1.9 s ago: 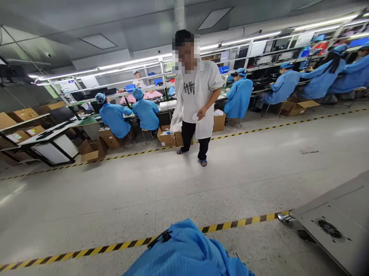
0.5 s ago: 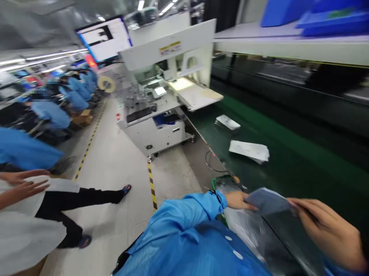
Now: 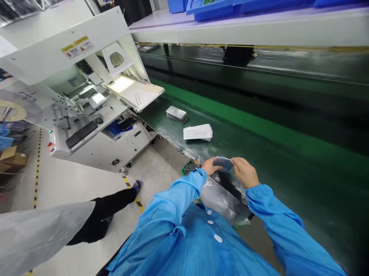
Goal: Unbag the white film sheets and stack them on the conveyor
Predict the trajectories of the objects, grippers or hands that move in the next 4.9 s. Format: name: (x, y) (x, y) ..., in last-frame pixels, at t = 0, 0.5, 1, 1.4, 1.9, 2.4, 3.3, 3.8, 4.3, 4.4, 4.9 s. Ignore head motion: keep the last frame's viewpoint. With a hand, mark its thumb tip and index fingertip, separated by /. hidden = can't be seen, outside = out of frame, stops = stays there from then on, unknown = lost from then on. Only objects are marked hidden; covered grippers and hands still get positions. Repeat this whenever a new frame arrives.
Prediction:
white film sheets (first batch): (223, 164) (228, 162) (233, 164) (235, 163) (235, 163) (230, 163) (237, 158) (243, 156) (236, 159) (237, 158) (231, 161)
clear plastic bag (first): (224, 163) (230, 161) (235, 163) (239, 162) (239, 160) (231, 161) (244, 156) (250, 152) (245, 157) (247, 156) (243, 160)
left hand: (223, 168)/(221, 161) (228, 167)/(229, 160) (231, 170)/(233, 161) (232, 169)/(233, 165) (231, 167)/(233, 164) (230, 165)/(236, 164) (232, 168)/(235, 162) (233, 166)/(234, 162) (231, 166)/(233, 158) (230, 165)/(231, 157) (227, 163)/(227, 156)
right hand: (234, 161)/(230, 161) (239, 161)/(236, 161) (244, 161)/(241, 162) (249, 159)/(246, 160) (252, 162)/(242, 158) (239, 164)/(233, 164) (259, 155)/(252, 152) (267, 154)/(261, 147) (268, 154)/(257, 147) (270, 157)/(257, 149) (260, 155)/(254, 151)

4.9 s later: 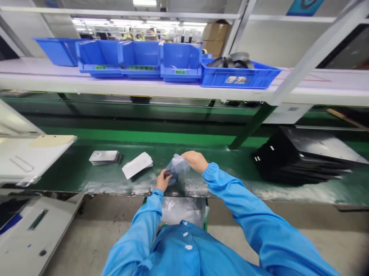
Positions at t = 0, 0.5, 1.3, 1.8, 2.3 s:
white film sheets (first batch): (172, 172) (171, 175) (181, 195) (181, 214) (183, 212)
clear plastic bag (first): (178, 166) (177, 167) (185, 164) (193, 169) (201, 183)
left hand: (171, 176)/(168, 170) (171, 177)/(168, 171) (180, 184)/(177, 173) (181, 197)/(193, 200) (179, 186)/(190, 194)
right hand: (183, 158)/(179, 157) (184, 159)/(181, 157) (191, 148)/(188, 147) (207, 153)/(203, 152) (206, 166)/(203, 165)

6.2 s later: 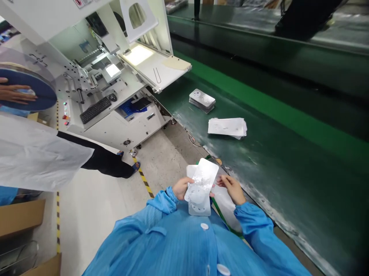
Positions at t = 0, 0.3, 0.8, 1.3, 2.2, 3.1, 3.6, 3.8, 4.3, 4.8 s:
white film sheets (first batch): (201, 188) (209, 186) (201, 179) (201, 179) (206, 100) (203, 97) stops
left hand: (195, 182)/(204, 183) (204, 177)/(209, 177) (210, 177)/(214, 169) unknown
right hand: (222, 175)/(218, 176) (219, 166)/(226, 166) (205, 163)/(210, 154) (213, 165)/(203, 166) (207, 109)/(211, 101) (216, 118)/(221, 112) (248, 194)/(248, 188) (248, 209)/(251, 205) (239, 183)/(236, 178) (226, 140)/(224, 129)

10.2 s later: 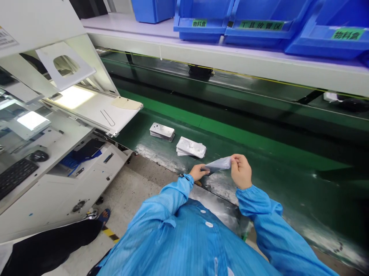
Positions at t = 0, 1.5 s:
white film sheets (second batch): (216, 165) (188, 179)
clear plastic bag (second): (220, 163) (211, 207)
left hand: (209, 173)/(209, 170) (191, 180)/(187, 176)
right hand: (230, 158)/(229, 158) (214, 198)/(214, 202)

